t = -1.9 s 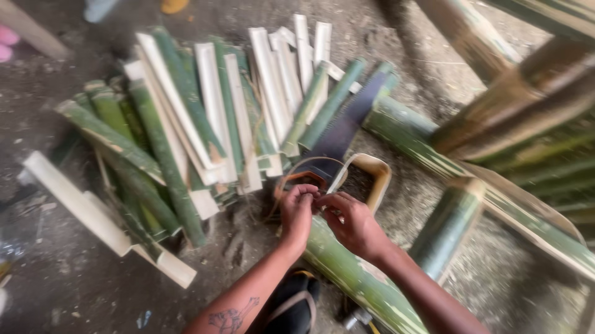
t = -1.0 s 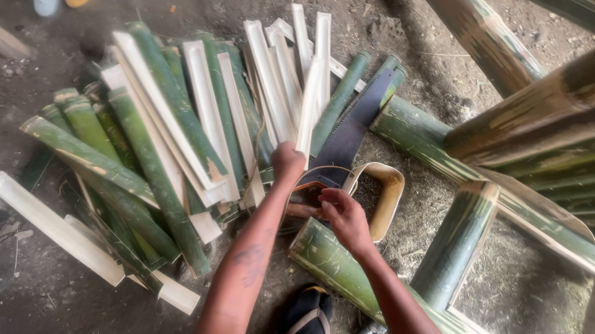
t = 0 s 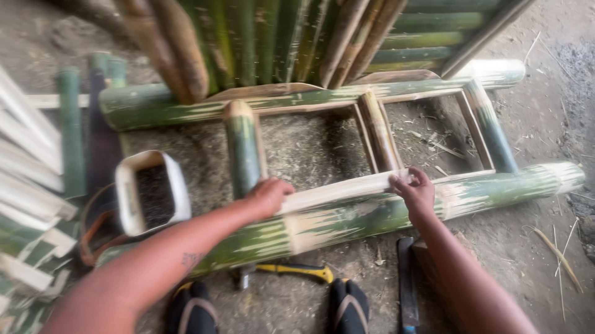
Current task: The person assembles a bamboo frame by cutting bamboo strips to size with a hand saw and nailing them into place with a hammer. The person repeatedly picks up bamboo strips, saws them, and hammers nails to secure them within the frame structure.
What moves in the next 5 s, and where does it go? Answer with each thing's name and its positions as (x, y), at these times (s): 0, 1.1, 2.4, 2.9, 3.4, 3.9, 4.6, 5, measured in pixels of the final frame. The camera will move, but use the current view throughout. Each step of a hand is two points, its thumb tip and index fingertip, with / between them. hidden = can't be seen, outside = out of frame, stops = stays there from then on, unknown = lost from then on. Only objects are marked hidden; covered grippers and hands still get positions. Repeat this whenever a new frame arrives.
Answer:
split bamboo strip: (339, 191) (333, 194) (329, 198) (334, 199) (387, 253) (423, 281) (412, 304) (400, 291)
machete with black handle: (408, 288) (408, 288) (408, 288) (400, 301) (492, 290) (477, 251) (465, 269) (466, 266)
left hand: (284, 202)/(294, 198) (274, 202)/(271, 203) (368, 193)/(356, 184) (368, 191)/(355, 188) (428, 243)/(404, 249) (429, 265)/(415, 276) (402, 294)/(387, 283) (384, 286)/(379, 269)
right hand: (394, 178)/(406, 167) (383, 187)/(386, 181) (408, 290)/(410, 282) outside (421, 318)/(432, 314) (433, 293)/(446, 285) (420, 303)/(427, 300) (417, 302)/(425, 298)

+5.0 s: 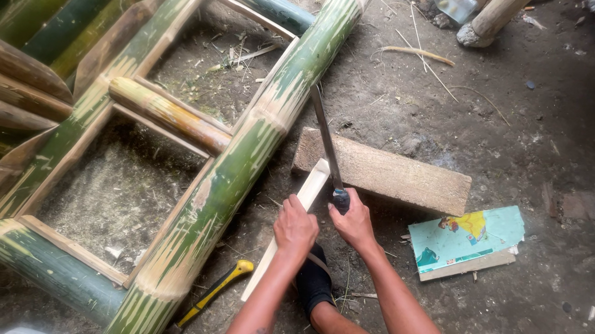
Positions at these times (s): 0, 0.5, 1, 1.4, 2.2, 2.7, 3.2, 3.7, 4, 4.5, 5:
split bamboo strip: (285, 230) (304, 207) (304, 206) (301, 224) (301, 221) (296, 217) (296, 190) (337, 157) (309, 164) (258, 196) (168, 214)
machete with black handle: (328, 148) (335, 128) (318, 142) (356, 129) (334, 149) (328, 146) (384, 132) (477, 161) (471, 141) (385, 145) (333, 164)
wooden block: (383, 173) (383, 173) (383, 173) (383, 173) (383, 173) (383, 173) (383, 173) (380, 177) (362, 172) (372, 166) (372, 166)
left hand: (304, 216)/(293, 205) (312, 203)/(311, 215) (309, 205)/(307, 208) (304, 230)/(298, 228) (306, 224)/(303, 222) (310, 221)/(304, 225) (303, 193)/(301, 199) (337, 153)/(356, 131) (311, 162)/(328, 141) (271, 180)/(258, 176) (184, 199)/(174, 184)
right hand: (331, 205)/(338, 195) (338, 196)/(345, 189) (329, 200)/(336, 193) (349, 199)/(357, 195) (346, 196)/(353, 190) (340, 203)/(346, 196) (370, 190)/(378, 188) (432, 203)/(442, 208) (428, 187)/(434, 193) (371, 192)/(390, 189) (252, 206)/(258, 184)

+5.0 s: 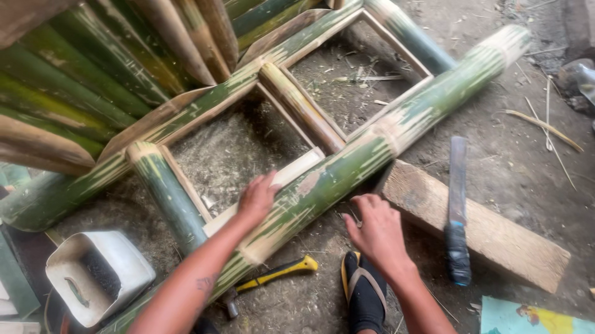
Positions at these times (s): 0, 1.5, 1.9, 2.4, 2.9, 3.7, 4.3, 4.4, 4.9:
claw hammer with yellow and black handle: (267, 276) (268, 230) (309, 208) (368, 183) (374, 185) (356, 181) (369, 179) (372, 175) (366, 177)
left hand: (280, 184)/(274, 168) (135, 256)/(143, 259) (122, 247)/(123, 258) (301, 154)/(303, 149) (326, 153)/(324, 151) (325, 156)/(323, 160) (317, 165)/(313, 163) stops
right hand: (346, 214)/(356, 196) (227, 286)/(234, 277) (275, 254)/(277, 243) (354, 209)/(357, 206) (368, 206)/(368, 201) (358, 195)/(362, 205) (372, 201)/(373, 208) (370, 199)/(370, 207) (358, 194)/(360, 200)

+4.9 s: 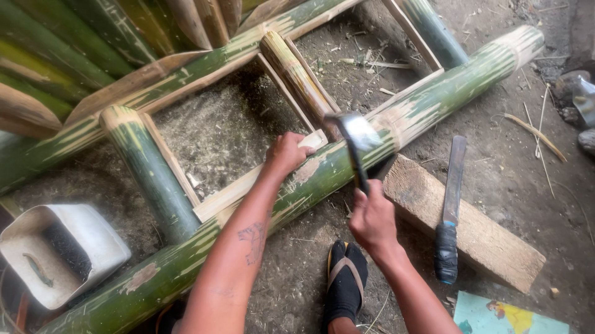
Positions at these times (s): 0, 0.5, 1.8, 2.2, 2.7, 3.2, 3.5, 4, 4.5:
split bamboo strip: (259, 177) (258, 178) (260, 172) (260, 172) (260, 172) (260, 172) (260, 172) (260, 172) (272, 168)
claw hammer with yellow and black handle: (359, 167) (343, 167) (178, 227) (214, 218) (267, 214) (267, 217) (261, 222) (265, 218) (278, 226)
left hand: (313, 152)/(311, 149) (314, 147)/(312, 146) (107, 235)/(110, 232) (91, 234)/(90, 238) (204, 198)/(209, 197) (222, 211)/(222, 211) (222, 207)/(224, 210) (221, 209)/(222, 212) (244, 187)/(243, 185)
right hand: (357, 187)/(357, 193) (349, 188)/(352, 195) (196, 243)/(214, 248) (227, 237)/(242, 243) (280, 234)/(290, 240) (279, 237)/(291, 246) (270, 242)/(279, 242) (278, 240)/(289, 243) (279, 246)/(286, 245)

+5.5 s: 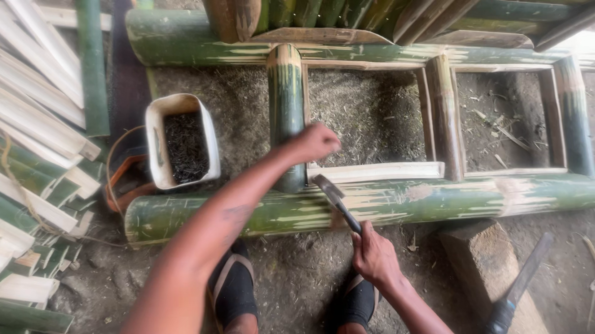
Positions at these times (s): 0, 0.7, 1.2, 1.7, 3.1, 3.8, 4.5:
claw hammer with yellow and black handle: (347, 215) (317, 194) (342, 212) (353, 217) (366, 235) (353, 224) (338, 202)
left hand: (336, 148)/(333, 154) (200, 144)/(198, 149) (304, 168)/(299, 172) (312, 171)/(312, 177) (340, 178)/(335, 174) (342, 179)/(336, 174) (204, 103)/(209, 101)
right hand: (357, 233)/(361, 233) (324, 220)/(325, 231) (347, 235)/(351, 236) (356, 240)/(352, 240) (357, 245)/(353, 239) (351, 241)/(353, 244) (339, 226)/(342, 230)

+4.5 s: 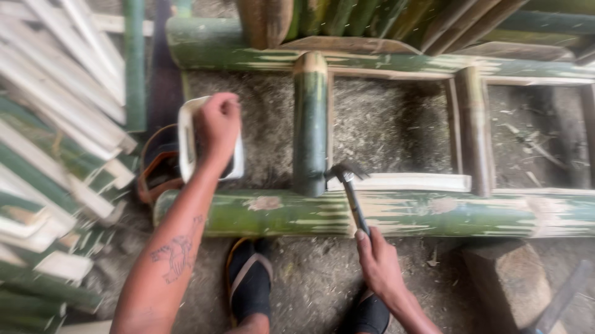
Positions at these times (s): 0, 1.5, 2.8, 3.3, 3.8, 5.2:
split bamboo strip: (400, 183) (400, 183) (390, 183) (392, 183) (389, 183) (333, 191)
claw hammer with yellow and black handle: (357, 210) (477, 221) (513, 222) (514, 239) (479, 220) (259, 192)
left hand: (233, 106)/(238, 104) (450, 165)/(453, 161) (434, 178)/(421, 181) (435, 178)/(422, 181) (429, 178)/(420, 183) (167, 192)/(163, 180)
right hand: (357, 234)/(360, 238) (466, 245)/(457, 249) (491, 246)/(475, 250) (481, 255)/(462, 255) (464, 240)/(455, 247) (169, 216)/(182, 212)

